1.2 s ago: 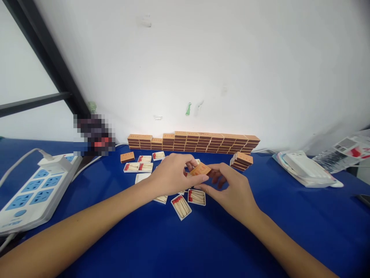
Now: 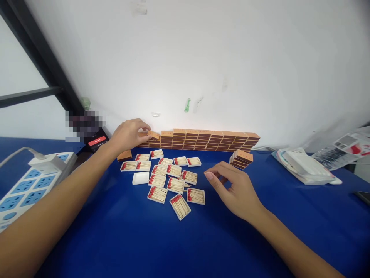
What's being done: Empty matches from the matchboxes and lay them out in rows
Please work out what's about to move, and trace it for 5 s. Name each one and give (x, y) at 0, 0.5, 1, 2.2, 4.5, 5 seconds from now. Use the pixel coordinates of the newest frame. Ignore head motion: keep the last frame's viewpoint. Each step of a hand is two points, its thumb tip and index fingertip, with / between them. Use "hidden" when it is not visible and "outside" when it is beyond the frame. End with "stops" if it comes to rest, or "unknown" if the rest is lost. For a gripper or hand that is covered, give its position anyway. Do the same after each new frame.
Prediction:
orange matchbox sleeve: (124, 156) (124, 156) (124, 156) (124, 156) (124, 155) (139, 150)
left hand: (152, 135)/(151, 132) (152, 136)/(154, 136) (148, 139)/(147, 135) (132, 126)/(126, 131) (127, 156)/(126, 152) (140, 155)/(137, 145)

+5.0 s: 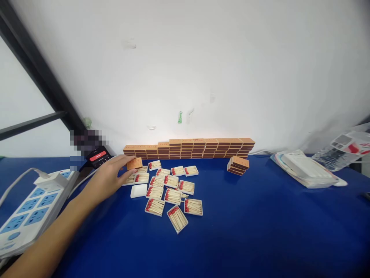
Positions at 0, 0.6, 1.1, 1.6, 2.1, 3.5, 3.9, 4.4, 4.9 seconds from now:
orange matchbox sleeve: (135, 164) (165, 183) (167, 186) (167, 190) (165, 187) (182, 182) (180, 184) (177, 183) (150, 143)
white matchbox tray with matches: hidden (156, 183) (157, 188) (157, 193) (154, 191) (124, 163) (125, 171) stops
left hand: (136, 169)/(135, 158) (163, 192)/(163, 171) (165, 197)/(166, 181) (165, 199)/(169, 181) (167, 192)/(170, 182) (129, 167)/(124, 160) (129, 173)/(127, 169) (181, 192)/(182, 177) (151, 146)/(149, 141)

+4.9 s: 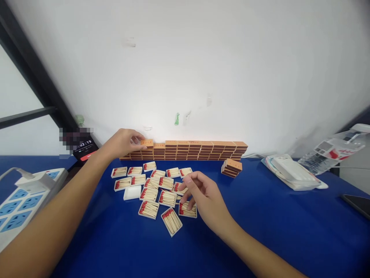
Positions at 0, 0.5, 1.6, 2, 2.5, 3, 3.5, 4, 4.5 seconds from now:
white matchbox tray with matches: (180, 188) (180, 188) (180, 188) (180, 188) (193, 183) (202, 186) stops
white matchbox tray with matches: (166, 183) (166, 183) (166, 183) (166, 183) (166, 182) (165, 181) (171, 164) stops
white matchbox tray: (186, 171) (186, 171) (186, 171) (186, 171) (186, 171) (186, 171) (191, 168) (190, 162) (190, 162)
left hand: (148, 147)/(145, 141) (145, 150)/(143, 146) (144, 143)/(143, 143) (158, 159)/(154, 159) (167, 187)/(168, 176) (165, 187)/(164, 177) (173, 167)/(169, 162) stops
right hand: (185, 175)/(184, 185) (179, 181)/(180, 194) (182, 179)/(183, 191) (191, 180)/(191, 181) (195, 189)/(196, 185) (199, 179)/(199, 176) (191, 172)/(189, 167) (193, 162)/(189, 159) (194, 161)/(191, 160)

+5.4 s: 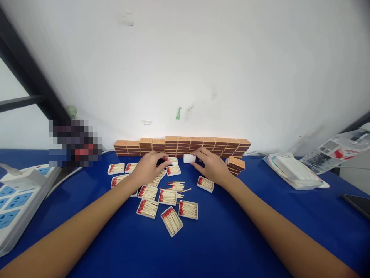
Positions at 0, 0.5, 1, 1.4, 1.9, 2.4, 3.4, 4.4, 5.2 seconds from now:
white matchbox tray: (190, 158) (190, 161) (190, 166) (190, 166) (190, 169) (191, 171) (190, 169) (189, 169) (217, 171)
right hand: (194, 162)/(190, 156) (191, 166)/(192, 162) (194, 157)/(189, 159) (192, 159)/(188, 161) (190, 160)/(188, 166) (190, 178)/(193, 168) (195, 166)/(194, 166) (191, 174)/(191, 168) (215, 175)/(216, 172)

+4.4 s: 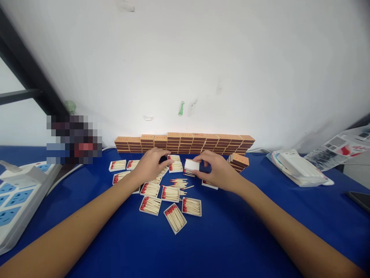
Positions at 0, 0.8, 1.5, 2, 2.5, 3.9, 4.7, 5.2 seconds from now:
white matchbox tray: (192, 165) (220, 168) (220, 160) stops
stack of orange matchbox sleeves: (238, 162) (238, 162) (239, 162) (238, 160) (239, 156) (204, 177) (209, 171) (211, 172)
left hand: (174, 160)/(172, 154) (174, 160)/(172, 155) (174, 160)/(172, 155) (174, 160)/(172, 155) (175, 158)/(170, 153) (194, 191)/(200, 171) (132, 140)/(127, 132) (136, 140)/(132, 132)
right hand: (193, 170)/(194, 164) (218, 172)/(219, 169) (234, 154)/(241, 148) (230, 162)/(236, 158) (229, 163)/(232, 156) (193, 187)/(195, 178) (196, 177)/(208, 175) (197, 177)/(210, 176)

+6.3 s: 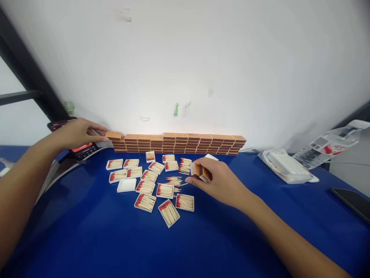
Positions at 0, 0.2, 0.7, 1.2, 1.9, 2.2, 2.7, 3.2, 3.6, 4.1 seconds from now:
stack of orange matchbox sleeves: (201, 171) (201, 172) (201, 172) (196, 180) (202, 178) stops
orange matchbox sleeve: hidden hidden hidden hidden (150, 156) (150, 154) (156, 134) stops
left hand: (114, 140)/(107, 133) (115, 144)/(113, 137) (123, 140)/(112, 135) (191, 190)/(192, 177) (162, 163)/(162, 157) (159, 156)/(160, 150) (157, 138)/(156, 134) (157, 142)/(156, 138) (157, 143)/(157, 137) (156, 139)/(158, 135)
right hand: (187, 179)/(202, 178) (187, 178)/(200, 178) (188, 179)/(202, 178) (186, 189)/(187, 179) (188, 180)/(190, 175) (189, 179)/(192, 177) stops

